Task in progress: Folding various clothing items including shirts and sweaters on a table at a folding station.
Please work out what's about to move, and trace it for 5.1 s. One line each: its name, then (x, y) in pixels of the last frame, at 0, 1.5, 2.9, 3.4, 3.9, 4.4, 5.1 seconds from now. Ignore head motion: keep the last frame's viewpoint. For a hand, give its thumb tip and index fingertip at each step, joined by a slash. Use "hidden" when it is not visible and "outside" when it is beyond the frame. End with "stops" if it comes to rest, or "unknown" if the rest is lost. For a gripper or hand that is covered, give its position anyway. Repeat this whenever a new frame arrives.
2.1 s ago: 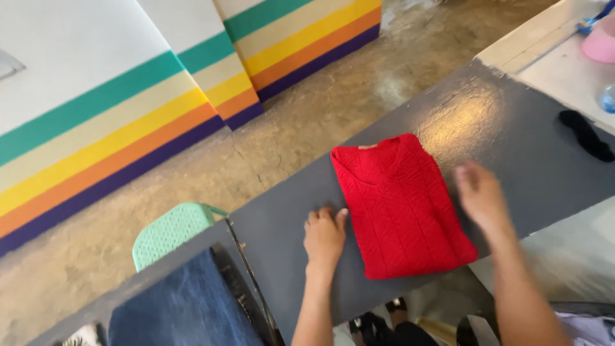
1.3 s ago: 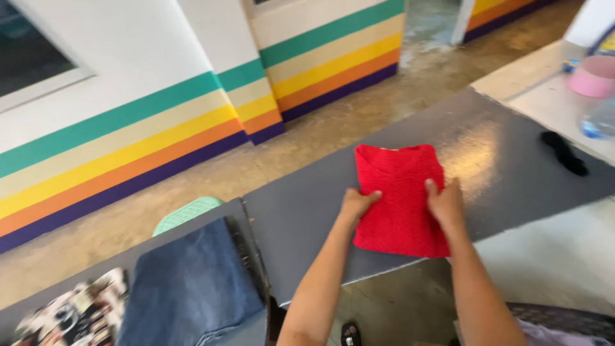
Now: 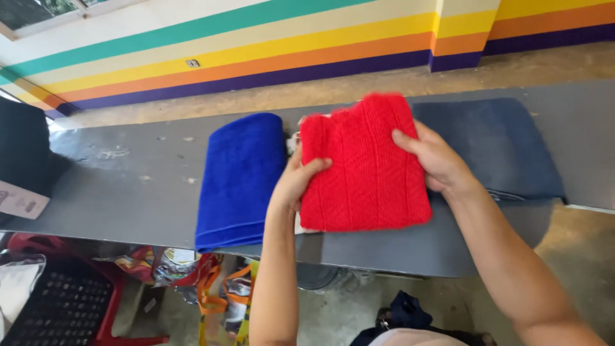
red knit sweater: (363, 165) (340, 168) hidden hidden hidden hidden hidden
left hand: (337, 162)/(322, 136) (315, 169)/(309, 149) outside outside outside outside outside
right hand: (391, 133)/(389, 118) (356, 150)/(367, 124) outside outside outside outside outside

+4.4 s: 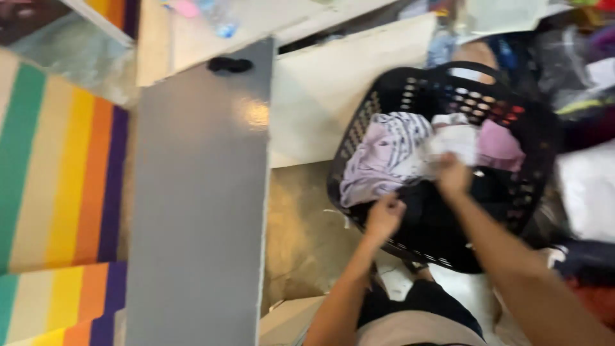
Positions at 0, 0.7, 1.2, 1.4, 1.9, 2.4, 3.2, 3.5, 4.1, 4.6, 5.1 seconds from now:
white cloth with purple dots: (448, 146) (404, 190) (377, 197) (397, 219) (383, 212) (376, 188) (365, 179) (351, 181) (296, 206) (229, 205) (195, 238)
left hand: (400, 202)/(398, 197) (334, 171)/(331, 169) (309, 166)/(326, 156) (381, 195)/(376, 191) (335, 182)/(343, 177) (300, 163)/(309, 163) (285, 181)/(283, 180) (267, 184)/(268, 180) (190, 226)/(196, 217) (109, 265)/(114, 265) (84, 341)/(79, 338)
right hand: (444, 165)/(446, 163) (498, 196)/(498, 195) (499, 209)/(466, 214) (412, 228)/(406, 230) (424, 215)/(413, 223) (457, 151)/(450, 144) (457, 110)/(452, 117) (439, 120)/(437, 115) (368, 110)/(362, 105) (288, 85)/(292, 84) (276, 99)/(280, 90)

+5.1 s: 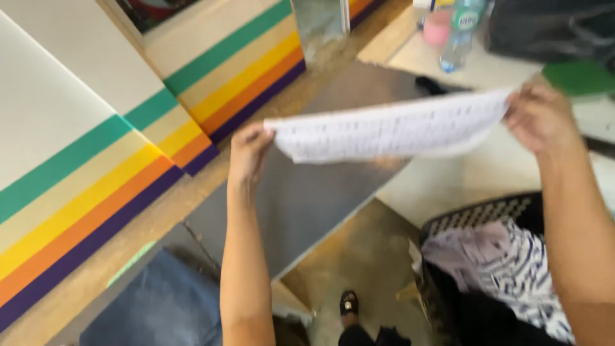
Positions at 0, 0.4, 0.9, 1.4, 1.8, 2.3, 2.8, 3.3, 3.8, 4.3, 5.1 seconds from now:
white cloth with purple dots: (389, 130) (361, 162) (357, 156) (362, 150) (370, 118) (380, 149) (372, 145) (369, 150) (370, 143) (361, 142) (407, 107)
left hand: (274, 131)/(272, 127) (279, 136)/(280, 132) (341, 153)/(342, 142) (358, 132)/(360, 123) (342, 101)/(343, 96) (349, 167)/(351, 161) (344, 147)/(339, 137) (344, 150)/(334, 140) (343, 142)/(338, 136) (368, 144)/(362, 132) (415, 108)/(403, 97)
right hand: (509, 98)/(522, 92) (435, 125)/(434, 123) (378, 142)/(379, 137) (375, 149)/(384, 127) (411, 114)/(415, 109) (414, 174)/(412, 168) (401, 144)/(410, 131) (398, 146)/(405, 145) (401, 134)/(405, 131) (375, 151)/(375, 133) (442, 120)/(445, 111)

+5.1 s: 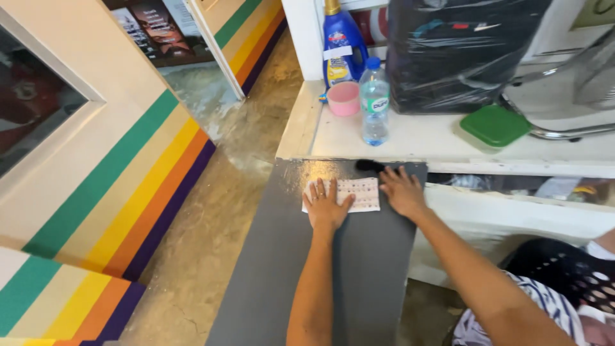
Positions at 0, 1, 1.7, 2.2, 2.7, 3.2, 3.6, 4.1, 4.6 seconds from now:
white cloth with purple dots: (344, 195) (368, 167) stops
navy and white striped T-shirt: (538, 303) (538, 303) (562, 309) (556, 303) outside (607, 336) (603, 345) outside outside
left hand: (353, 195)/(334, 181) (489, 203)/(487, 191) outside/(506, 344) (503, 302)/(493, 306) (533, 267)/(534, 252) (505, 271)/(486, 242) outside outside outside
right hand: (382, 186)/(380, 174) (486, 255)/(492, 233) outside (554, 321)/(553, 311) outside outside outside outside outside/(597, 319)

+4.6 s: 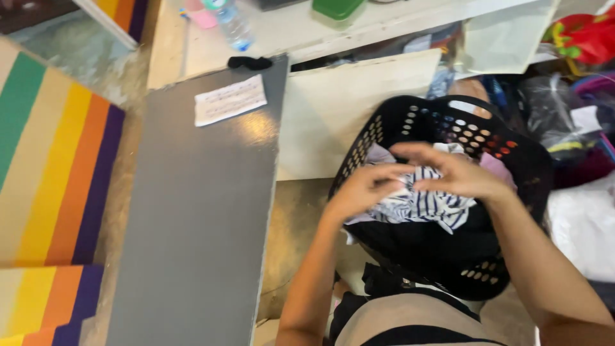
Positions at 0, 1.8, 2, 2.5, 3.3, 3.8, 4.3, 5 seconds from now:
navy and white striped T-shirt: (423, 200) (462, 103) (474, 88) (441, 166) (214, 273) (192, 283) (184, 276) (183, 251)
left hand: (400, 181)/(405, 174) (323, 47)/(325, 51) (314, 16)/(323, 12) (361, 125)/(361, 117) (120, 301)/(126, 297) outside outside outside
right hand: (415, 182)/(399, 151) outside outside (478, 166)/(472, 155) (272, 168)/(275, 147) (204, 146)/(210, 138) (167, 194)/(159, 162) (215, 154)/(222, 148)

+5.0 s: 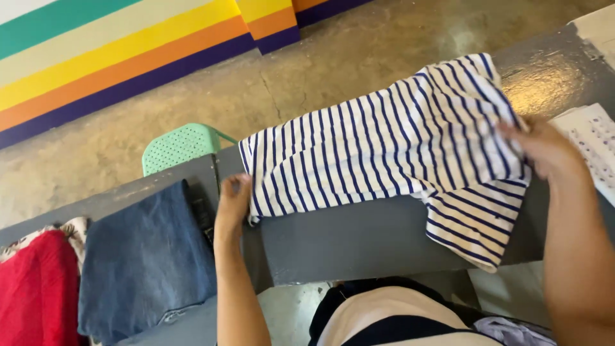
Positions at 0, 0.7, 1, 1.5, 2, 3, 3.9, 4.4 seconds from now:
navy and white striped T-shirt: (384, 149) (391, 144) (391, 147) (394, 146) (378, 151) (388, 153) (381, 157) (376, 58)
left hand: (245, 176)/(243, 179) (265, 206)/(257, 202) (241, 207)/(246, 210) (252, 223)/(252, 206) (228, 204)/(234, 205) (256, 233)/(247, 227) (238, 212)/(255, 211) (213, 24)/(209, 1)
right hand: (499, 123)/(507, 125) (532, 182)/(528, 167) (535, 170)/(531, 173) (533, 205)/(525, 196) (530, 219)/(507, 215) (547, 166)/(539, 175) (519, 226)/(500, 196) outside

